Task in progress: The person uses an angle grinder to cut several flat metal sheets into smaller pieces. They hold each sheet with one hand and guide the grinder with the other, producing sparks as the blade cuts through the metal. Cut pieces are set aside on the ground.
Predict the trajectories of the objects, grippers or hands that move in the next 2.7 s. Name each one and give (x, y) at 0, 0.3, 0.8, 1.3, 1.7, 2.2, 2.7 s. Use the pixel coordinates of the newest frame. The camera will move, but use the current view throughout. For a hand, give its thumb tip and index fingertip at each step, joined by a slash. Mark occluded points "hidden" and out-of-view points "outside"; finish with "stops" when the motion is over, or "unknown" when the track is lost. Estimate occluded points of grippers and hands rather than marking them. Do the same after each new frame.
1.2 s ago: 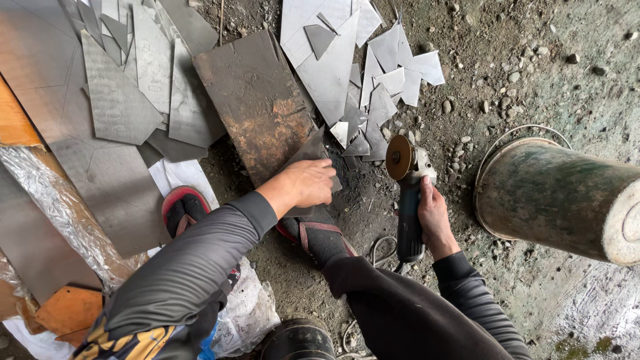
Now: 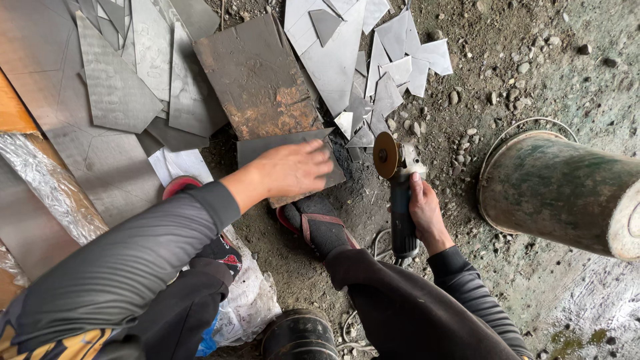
angle grinder: (401, 192) (389, 186) (377, 174) (373, 173) stops
left hand: (306, 180)/(317, 177) (299, 164)/(296, 143) stops
right hand: (416, 175)/(400, 184) (398, 171)/(393, 175) (378, 158)/(378, 159) (373, 155)/(374, 160) (373, 154)/(375, 156) (371, 151)/(374, 157) (372, 155)/(382, 171)

